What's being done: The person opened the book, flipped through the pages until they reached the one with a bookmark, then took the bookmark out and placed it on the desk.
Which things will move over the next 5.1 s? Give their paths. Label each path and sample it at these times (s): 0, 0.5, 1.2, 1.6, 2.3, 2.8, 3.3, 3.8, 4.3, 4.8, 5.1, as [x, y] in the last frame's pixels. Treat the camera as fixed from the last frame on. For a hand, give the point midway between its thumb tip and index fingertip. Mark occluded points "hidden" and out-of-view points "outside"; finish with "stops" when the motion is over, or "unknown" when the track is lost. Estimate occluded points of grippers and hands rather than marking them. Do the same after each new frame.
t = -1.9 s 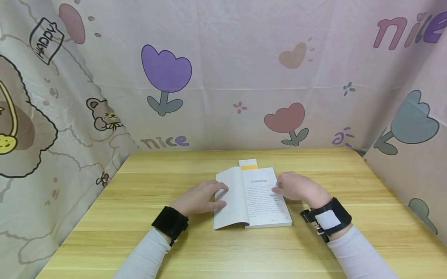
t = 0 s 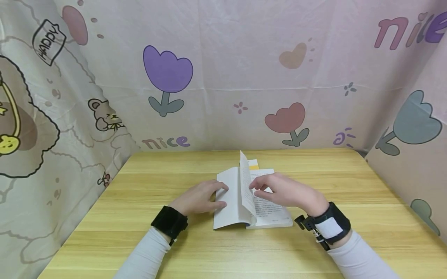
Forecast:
left hand: [222, 199] [219, 195] [218, 180] [222, 184] [225, 196] [225, 199] stops
right hand: [249, 194] [243, 198] [239, 201] [236, 204] [234, 208] [247, 202] [259, 200] [273, 200] [276, 200] [273, 194] [273, 187]

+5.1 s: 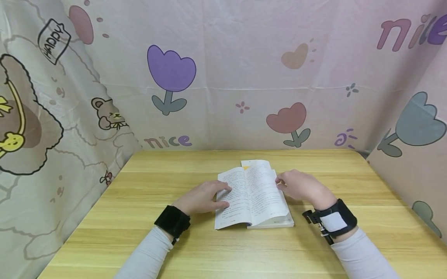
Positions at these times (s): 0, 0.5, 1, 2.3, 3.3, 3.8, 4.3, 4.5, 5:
right hand: [274, 187] [276, 181] [270, 189] [259, 194] [244, 200] [240, 202] [237, 206] [237, 206] [236, 209]

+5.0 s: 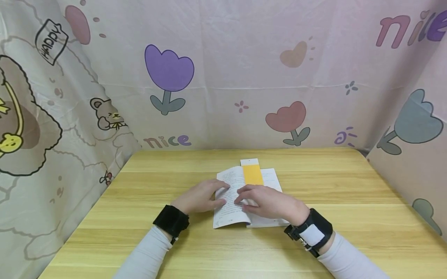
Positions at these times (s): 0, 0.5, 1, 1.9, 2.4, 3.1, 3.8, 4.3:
yellow and white bookmark: [254, 177] [254, 177] [254, 177] [250, 181] [250, 179] [250, 177] [258, 172] [277, 171]
right hand: [235, 209] [236, 203] [255, 174] [254, 173] [252, 168] [251, 166] [260, 160] [279, 158]

